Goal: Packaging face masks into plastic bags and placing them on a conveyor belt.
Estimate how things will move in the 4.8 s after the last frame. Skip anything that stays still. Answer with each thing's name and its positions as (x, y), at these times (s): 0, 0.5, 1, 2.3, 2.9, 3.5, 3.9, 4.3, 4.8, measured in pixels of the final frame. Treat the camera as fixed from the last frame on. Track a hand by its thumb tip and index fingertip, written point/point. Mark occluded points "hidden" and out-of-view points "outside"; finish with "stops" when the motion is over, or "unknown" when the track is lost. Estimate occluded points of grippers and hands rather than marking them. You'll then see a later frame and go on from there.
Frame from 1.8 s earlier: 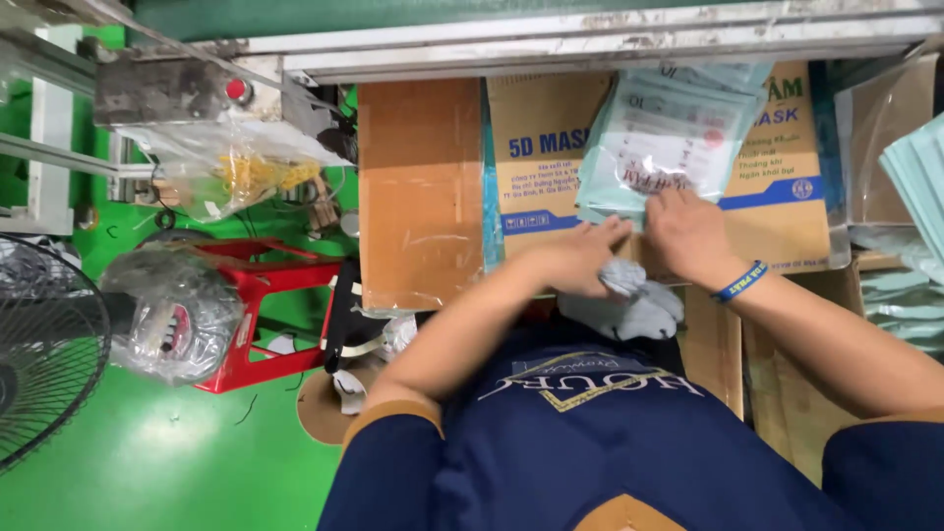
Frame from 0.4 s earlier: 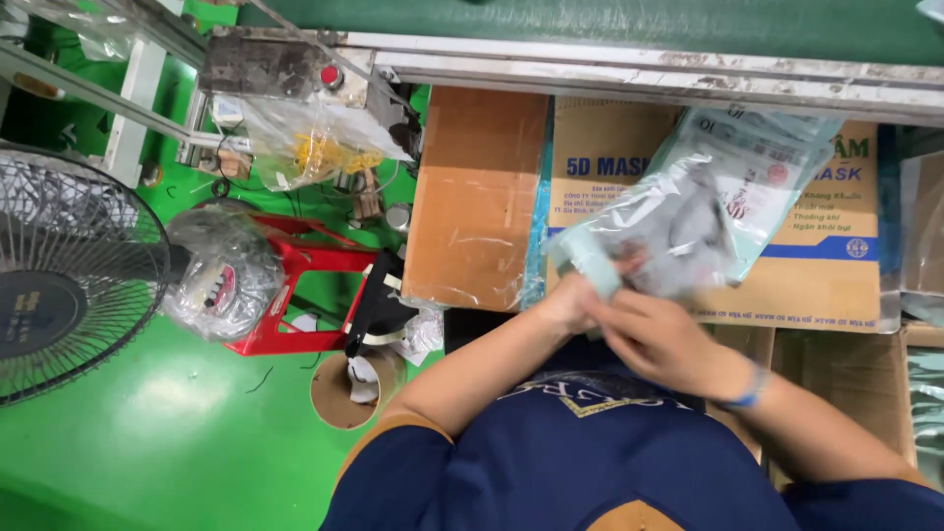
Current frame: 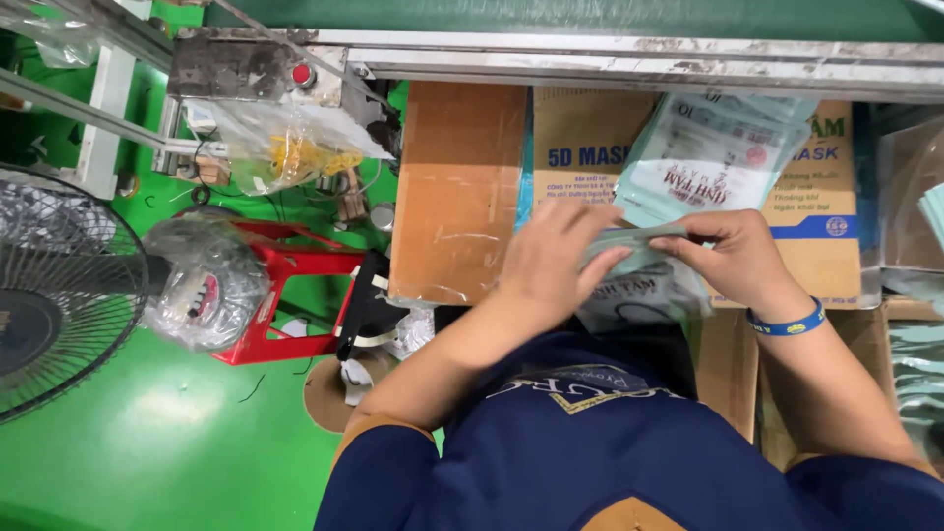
stack of grey face masks: (643, 295) (632, 302) (678, 309) outside outside outside hidden hidden hidden
light teal plastic mask bag: (643, 280) (634, 288) (674, 296) outside outside outside outside hidden hidden
stack of grey face masks: hidden hidden outside outside outside (506, 21) (562, 264) (543, 341) (502, 255)
left hand: (623, 253)/(618, 212) (603, 278)/(598, 264) (598, 282)/(589, 271) (620, 112)/(616, 66) outside (512, 27)/(507, 52) (578, 240)/(577, 211) (566, 336)/(575, 284) (524, 278)/(497, 195)
right hand: (662, 246)/(656, 236) (681, 256)/(676, 241) (714, 264)/(708, 251) unknown

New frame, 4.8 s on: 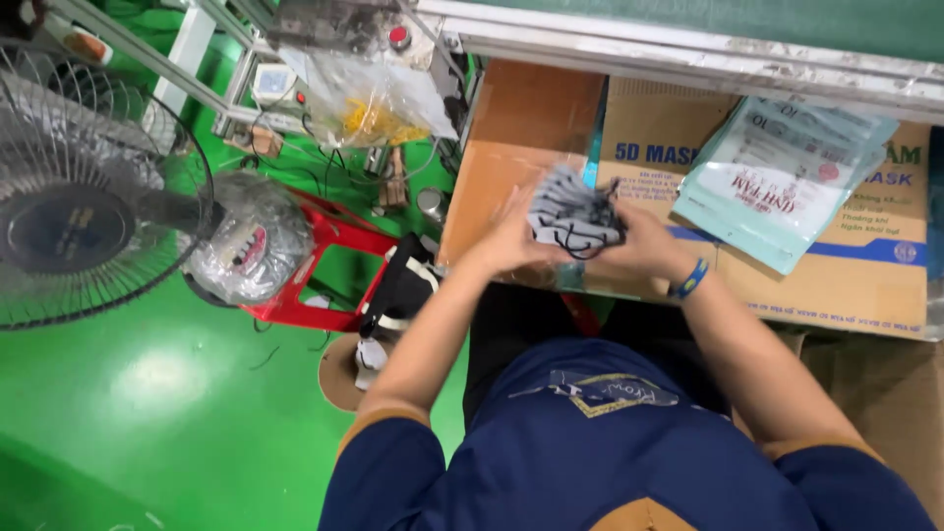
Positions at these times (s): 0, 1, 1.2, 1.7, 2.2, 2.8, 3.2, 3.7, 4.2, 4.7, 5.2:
stack of grey face masks: (572, 214) (621, 202) (607, 257) (704, 292) (701, 213) (745, 169) (691, 292) (678, 296) (682, 306) outside outside
light teal plastic mask bag: (767, 186) (767, 186) (767, 186) (773, 168) (752, 168) (751, 167) (678, 280) (674, 287) (685, 298) outside outside
left hand: (563, 259)/(550, 172) (583, 261)/(583, 190) (568, 258)/(586, 215) (689, 297)/(713, 235) (662, 222)/(684, 193) (641, 213)/(653, 198) (677, 293)/(679, 270) (653, 258)/(660, 235) (656, 263)/(650, 248) outside outside
right hand: (592, 259)/(590, 209) (607, 254)/(613, 220) (679, 249)/(680, 224) (749, 216)/(761, 205) (761, 193)/(738, 182) (660, 228)/(673, 173) (687, 264)/(687, 222) (690, 260)/(688, 246) (735, 264)/(730, 247) (850, 147)/(891, 110) (699, 124)/(776, 28)

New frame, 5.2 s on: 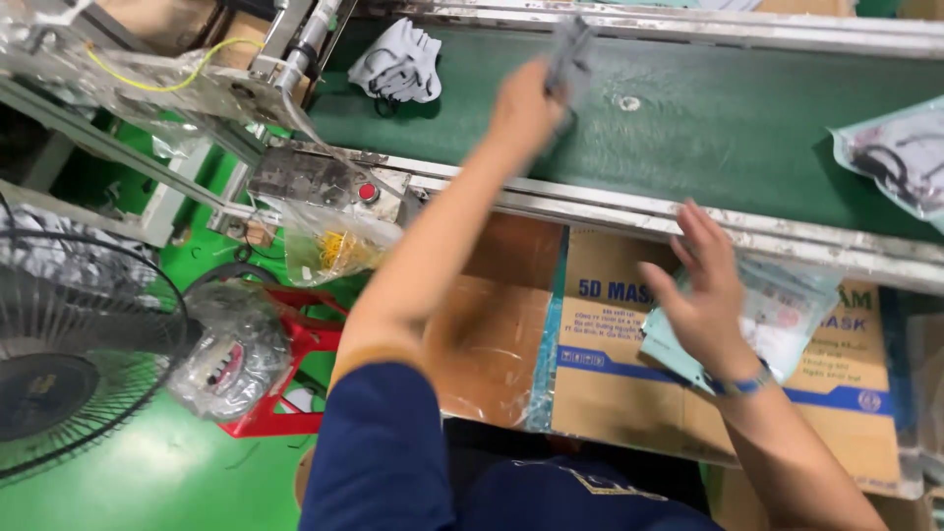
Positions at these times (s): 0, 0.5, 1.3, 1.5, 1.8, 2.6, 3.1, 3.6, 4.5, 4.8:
stack of grey face masks: (568, 62) (592, 388) (566, 360) (603, 344) (563, 396) (614, 461) (618, 467) (599, 406) (647, 476) (628, 458)
light teal plastic mask bag: (745, 324) (745, 324) (745, 324) (745, 324) (745, 324) (639, 331) (637, 336) (635, 349) (632, 462) (623, 449)
pile of light teal plastic bags: (752, 316) (752, 316) (752, 316) (752, 316) (752, 316) (662, 319) stops
left hand: (569, 96)/(554, 84) (563, 341)/(550, 294) (552, 367)/(548, 319) (561, 398)/(556, 323) (528, 404)/(538, 362) (582, 436)/(589, 427) (582, 449)/(605, 435) (565, 397)/(588, 379) (631, 456)/(636, 430) (605, 430)/(599, 378)
right hand: (641, 277)/(694, 206) (610, 413)/(614, 367) (572, 372)/(571, 334) (582, 372)/(581, 347) (633, 384)/(639, 343) (630, 386)/(634, 377) (618, 368)/(613, 342) (654, 364)/(633, 353) (623, 437)/(619, 380) (642, 414)/(631, 401)

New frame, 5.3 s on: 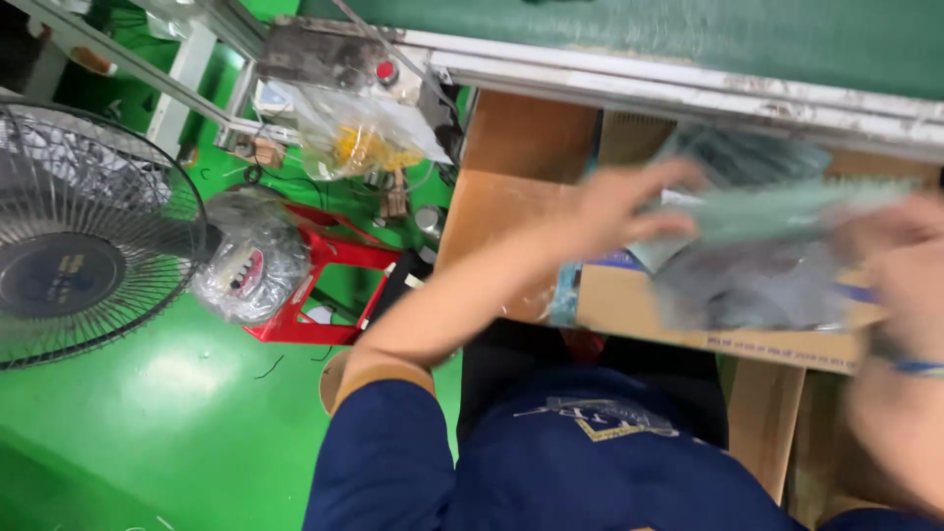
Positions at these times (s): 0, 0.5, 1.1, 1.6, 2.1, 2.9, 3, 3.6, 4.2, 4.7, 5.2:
stack of grey face masks: (749, 280) outside hidden hidden hidden hidden hidden hidden hidden hidden hidden
light teal plastic mask bag: (760, 254) outside hidden hidden hidden hidden hidden hidden hidden hidden hidden
stack of grey face masks: hidden outside (640, 191) (565, 244) (574, 264) (537, 300) (533, 219) (641, 315) (621, 252) (703, 220) (675, 360)
light teal plastic mask bag: (730, 162) (730, 162) (730, 162) (730, 162) (730, 162) (730, 162) (730, 162) (709, 198) (703, 233) (686, 220) (671, 354)
left hand: (682, 219)/(688, 174) outside (610, 194)/(582, 111) (563, 287)/(557, 208) (555, 262)/(553, 228) (539, 269)/(551, 246) (534, 245)/(532, 219) (637, 318)/(653, 278) (608, 246)/(618, 223) (624, 258)/(641, 246) (647, 329)/(648, 290)
right hand: (813, 239)/(817, 235) (783, 162)/(824, 115) (638, 237)/(644, 207) (574, 272)/(585, 236) (589, 296)/(587, 256) (652, 271)/(651, 253) (675, 255)/(677, 242) (692, 225)/(690, 207) (677, 239)/(671, 218) (625, 295)/(625, 256) (681, 320)/(676, 309)

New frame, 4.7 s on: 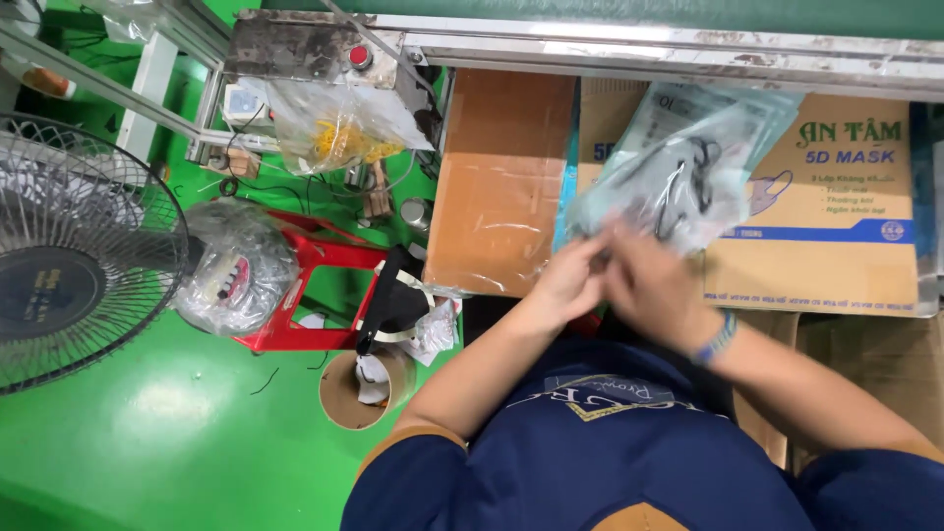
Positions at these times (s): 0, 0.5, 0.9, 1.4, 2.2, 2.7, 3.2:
stack of grey face masks: (679, 189) (666, 324) (665, 318) outside outside hidden hidden
light teal plastic mask bag: (664, 184) (662, 314) (661, 309) outside outside hidden hidden
stack of grey face masks: hidden outside outside outside (636, 133) (565, 232) (559, 243)
left hand: (608, 234)/(622, 222) (637, 293)/(635, 256) (637, 272)/(634, 259) outside (601, 154)/(592, 103) (558, 269)/(550, 175) (561, 271)/(548, 203)
right hand: (613, 266)/(609, 227) (667, 287)/(661, 278) (692, 268)/(680, 257) (836, 96)/(867, 64) (634, 186)/(646, 144) (580, 263)/(581, 208) (583, 264)/(579, 217)

